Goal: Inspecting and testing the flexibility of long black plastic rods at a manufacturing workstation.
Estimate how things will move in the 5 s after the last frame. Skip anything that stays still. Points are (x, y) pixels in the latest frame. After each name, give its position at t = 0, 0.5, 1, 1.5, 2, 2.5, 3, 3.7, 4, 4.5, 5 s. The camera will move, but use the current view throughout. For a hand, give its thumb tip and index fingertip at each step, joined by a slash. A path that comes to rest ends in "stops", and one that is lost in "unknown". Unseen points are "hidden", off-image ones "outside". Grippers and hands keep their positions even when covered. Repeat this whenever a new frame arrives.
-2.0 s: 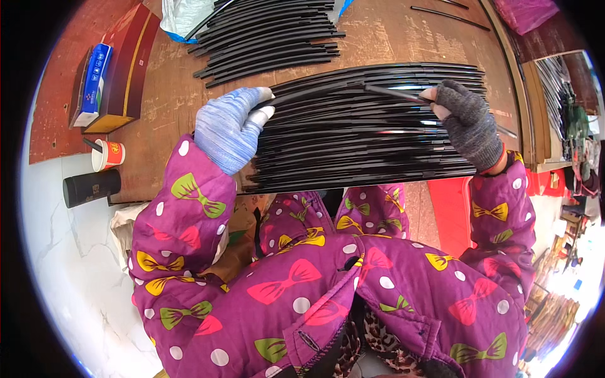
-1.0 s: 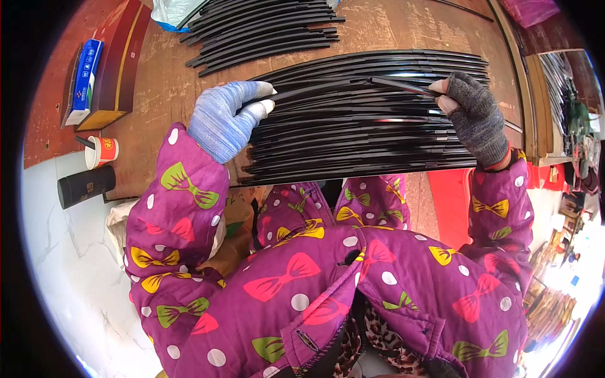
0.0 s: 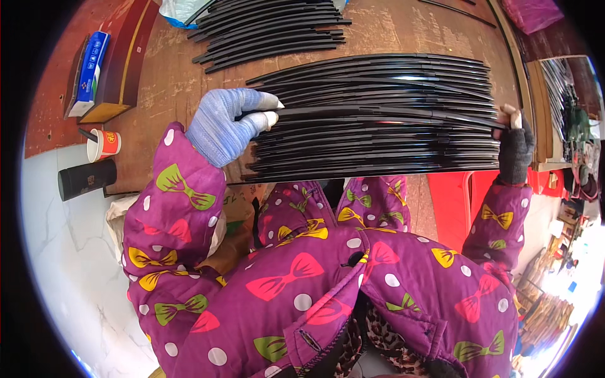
black plastic tube: (323, 111) (347, 108) (347, 100) (312, 106) (288, 103) (309, 100) hidden hidden hidden hidden hidden
thin glossy black rod: (444, 116) (440, 109) (422, 107) (426, 107) (468, 115) (456, 112) hidden hidden hidden hidden hidden
black plastic tube: (270, 53) (270, 53) (270, 53) (270, 53) (270, 53) (270, 53) (288, 63) (286, 59) (299, 55) (315, 71) (323, 99)
thin glossy black rod: (458, 10) (458, 10) (458, 10) (458, 10) (458, 10) (458, 10) (458, 10) (457, 17) (453, 32) (460, 89) (443, 104)
left hand: (271, 118)/(278, 105) (295, 118)/(301, 105) (294, 106)/(296, 92) (258, 112)/(257, 103) (223, 112)/(226, 106) (247, 108)/(247, 100) (273, 69)/(273, 56) (256, 74)/(258, 58) (262, 74)/(262, 61) (268, 91)/(272, 77) (272, 111)/(274, 94)
right hand: (518, 112)/(506, 105) (489, 98)/(478, 98) (472, 111)/(460, 105) (487, 111)/(477, 105) (527, 128)/(522, 122) (509, 115)/(509, 115) (476, 41)/(477, 33) (458, 22)/(446, 12) (452, 49)/(444, 35) (447, 99)/(443, 80) (451, 97)/(462, 70)

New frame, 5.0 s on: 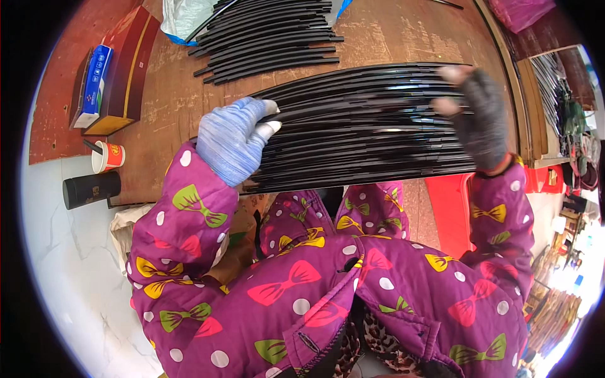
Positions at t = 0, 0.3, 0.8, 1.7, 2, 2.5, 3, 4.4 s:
black plastic tube: (317, 111) (317, 117) (336, 126) (304, 128) (311, 128) (297, 114) hidden hidden
thin glossy black rod: (430, 108) (435, 117) (430, 123) (410, 128) (416, 128) (458, 114) hidden hidden
black plastic tube: hidden hidden hidden hidden hidden (275, 66) (275, 66) (323, 85)
thin glossy black rod: (444, 2) (444, 2) (444, 2) (444, 2) (444, 2) (444, 2) (444, 2) (452, 101)
left hand: (270, 124)/(271, 107) (268, 131)/(269, 117) (283, 141)/(286, 127) (254, 136)/(256, 128) (258, 132)/(258, 122) (237, 123)/(239, 119) (246, 110)/(248, 103) (275, 100)/(281, 91)
right hand: (439, 101)/(448, 74) (493, 112)/(489, 103) (482, 118)/(475, 113) (476, 128)/(465, 125) (474, 129)/(465, 126) (516, 121)/(511, 117) (491, 75)/(493, 63) (459, 120)/(454, 107)

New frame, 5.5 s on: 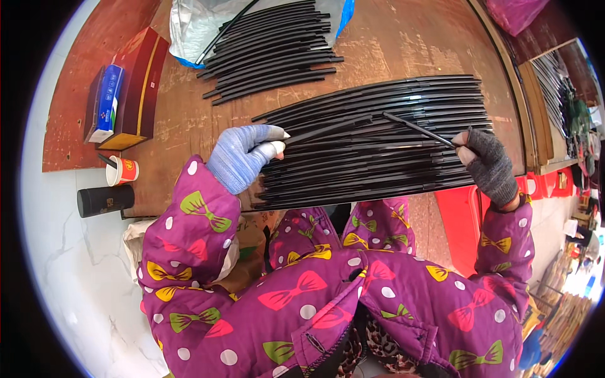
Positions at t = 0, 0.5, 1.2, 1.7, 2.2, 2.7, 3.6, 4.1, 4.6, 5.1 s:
black plastic tube: (326, 129) (317, 136) (323, 152) (363, 164) (344, 167) (329, 171) (306, 144) hidden hidden hidden
thin glossy black rod: (449, 144) (439, 147) (439, 140) (460, 168) (462, 168) (461, 177) (471, 126) hidden hidden hidden
bundle of long black rods: (373, 142) (373, 142) (373, 142) (373, 142) (373, 142) (373, 142) (373, 142) (373, 142) (373, 142) (398, 159)
left hand: (279, 147)/(284, 136) (279, 149)/(279, 135) (270, 166)/(274, 155) (303, 170)/(309, 160) (282, 169)/(281, 161) (268, 172)/(267, 166) (233, 156)/(235, 151) (241, 152)/(240, 145) (242, 131)/(243, 126) (337, 97)/(345, 83)
right hand: (464, 150)/(460, 140) (454, 153)/(450, 143) (480, 125)/(479, 109) (444, 167)/(437, 159) (472, 158)/(458, 159) (483, 160)/(469, 160) (511, 124)/(508, 119) (481, 127)/(489, 125) (500, 146)/(500, 148) (487, 196)/(498, 192)

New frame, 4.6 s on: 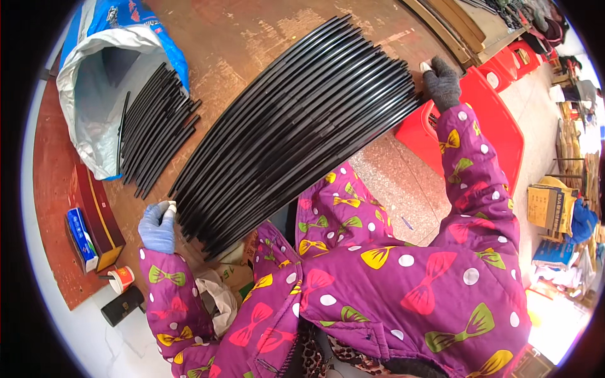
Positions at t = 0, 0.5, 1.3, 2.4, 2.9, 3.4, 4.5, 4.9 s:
bundle of long black rods: (288, 130) (316, 154) (292, 158) (240, 164) (240, 164) (240, 164) (234, 190) (232, 197)
left hand: (170, 209)/(169, 204) (212, 139)/(212, 121) (204, 227)/(200, 216) (269, 255)/(266, 247) (328, 190)/(320, 179) (332, 169)/(320, 176) (310, 153)/(307, 166) (307, 154)/(303, 167)
right hand: (423, 64)/(426, 65) (432, 128)/(444, 117) (368, 48)/(364, 34) (339, 158)/(343, 146) (339, 164)/(344, 150) (337, 167)/(337, 151) (271, 120)/(263, 108) (281, 145)/(269, 130)

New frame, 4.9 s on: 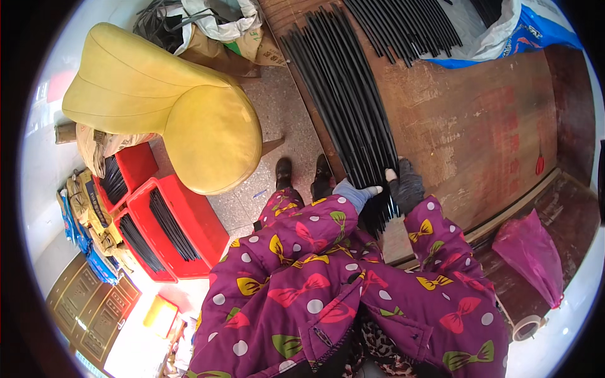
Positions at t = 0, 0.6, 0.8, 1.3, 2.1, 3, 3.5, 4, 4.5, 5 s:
bundle of long black rods: (350, 109) (347, 110) (348, 109) (365, 112) (217, 157) (164, 223) (167, 242) (170, 249) (174, 259) (169, 249)
left hand: (378, 188)/(362, 176) (378, 197)/(364, 181) (382, 198)/(363, 185) (381, 209)/(373, 188) (273, 236)/(269, 215) (198, 268)/(194, 251) (190, 277)/(192, 264) (194, 279)/(197, 270) (196, 282)/(197, 274) (189, 272)/(188, 265)
right hand: (390, 170)/(401, 160) (372, 188)/(376, 173) (375, 189)/(379, 174) (384, 202)/(390, 177) (280, 235)/(273, 205) (193, 265)/(185, 246) (188, 269)/(182, 255) (190, 277)/(186, 264) (191, 281)/(189, 271) (184, 269)/(184, 258)

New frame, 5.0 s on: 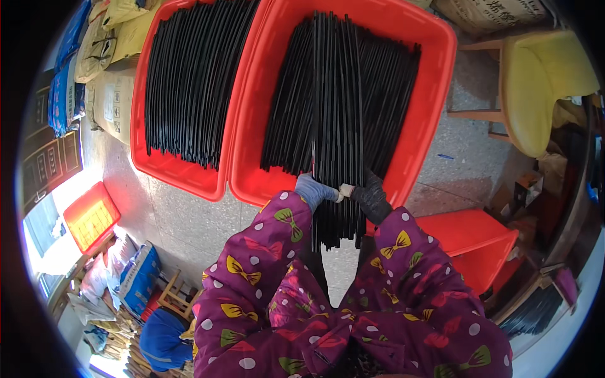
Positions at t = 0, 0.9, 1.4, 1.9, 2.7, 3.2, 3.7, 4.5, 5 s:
bundle of long black rods: (337, 123) (301, 101) (297, 101) (299, 101) (299, 101) hidden hidden hidden hidden
left hand: (337, 198)/(332, 181) (292, 151)/(287, 137) (284, 149)/(275, 129) (295, 168)/(297, 147) (269, 245)/(271, 227) (277, 300)/(272, 287) (275, 326)/(270, 316) (299, 343)/(297, 337) (296, 354)/(296, 350)
right hand: (341, 187)/(348, 163) (295, 147)/(313, 135) (297, 144)/(307, 151) (299, 161)/(304, 162) (346, 238)/(348, 237) (376, 241)/(377, 239) (321, 235)/(325, 234) (235, 295)/(234, 289) (247, 334)/(244, 327)

